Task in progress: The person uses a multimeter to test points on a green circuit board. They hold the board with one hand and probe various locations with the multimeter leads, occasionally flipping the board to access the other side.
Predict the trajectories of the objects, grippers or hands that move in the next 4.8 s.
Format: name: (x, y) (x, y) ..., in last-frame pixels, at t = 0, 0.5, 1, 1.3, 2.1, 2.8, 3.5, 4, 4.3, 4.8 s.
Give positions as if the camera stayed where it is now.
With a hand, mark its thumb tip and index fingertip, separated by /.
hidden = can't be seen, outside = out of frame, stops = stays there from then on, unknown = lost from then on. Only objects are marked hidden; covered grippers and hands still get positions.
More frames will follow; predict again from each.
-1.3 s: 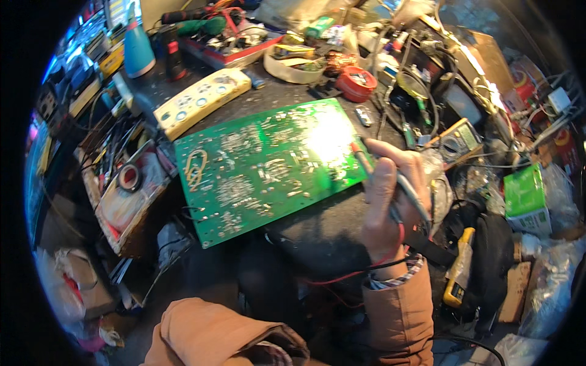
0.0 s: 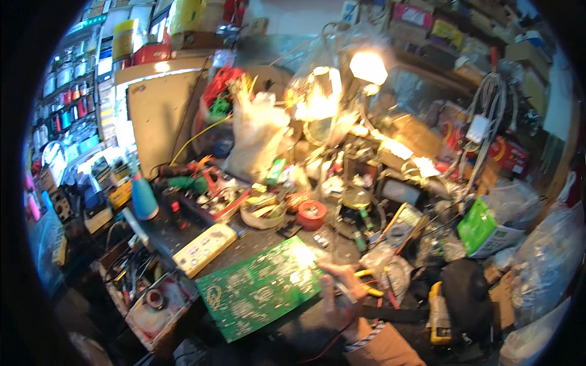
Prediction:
red multimeter probe with lead: (337, 285) (318, 282) (312, 301) (327, 291) (384, 279) (391, 259) (339, 295) (331, 301) (327, 304) (324, 306)
black multimeter probe with lead: (346, 289) (336, 282) (327, 291) (342, 283) (394, 264) (400, 250) (351, 279) (340, 284) (335, 289) (333, 291)
right hand: (325, 274)/(323, 264) (327, 284)/(330, 267) (310, 288)/(306, 284) (329, 284)/(325, 274) (407, 258)/(392, 255) (408, 243)/(394, 241) (343, 277)/(338, 278) (330, 289)/(325, 284) (325, 294)/(319, 289) (323, 295)/(318, 291)

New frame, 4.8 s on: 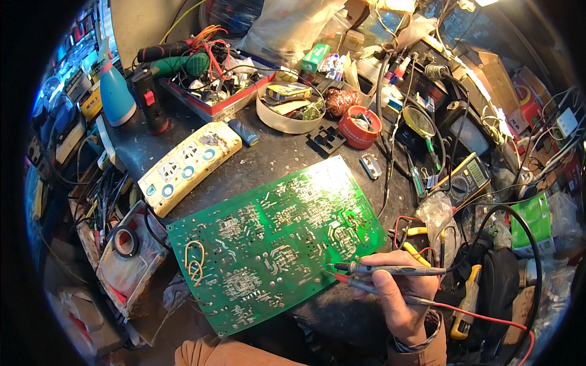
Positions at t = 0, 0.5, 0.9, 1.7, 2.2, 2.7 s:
black multimeter probe with lead: (392, 269) (390, 270) (387, 270) (383, 274) (371, 275) (370, 273)
right hand: (376, 273)/(367, 260) (373, 272)/(363, 259) (372, 272)/(360, 261) (365, 274)/(357, 262) (356, 278)/(349, 265) (353, 280)/(347, 264)

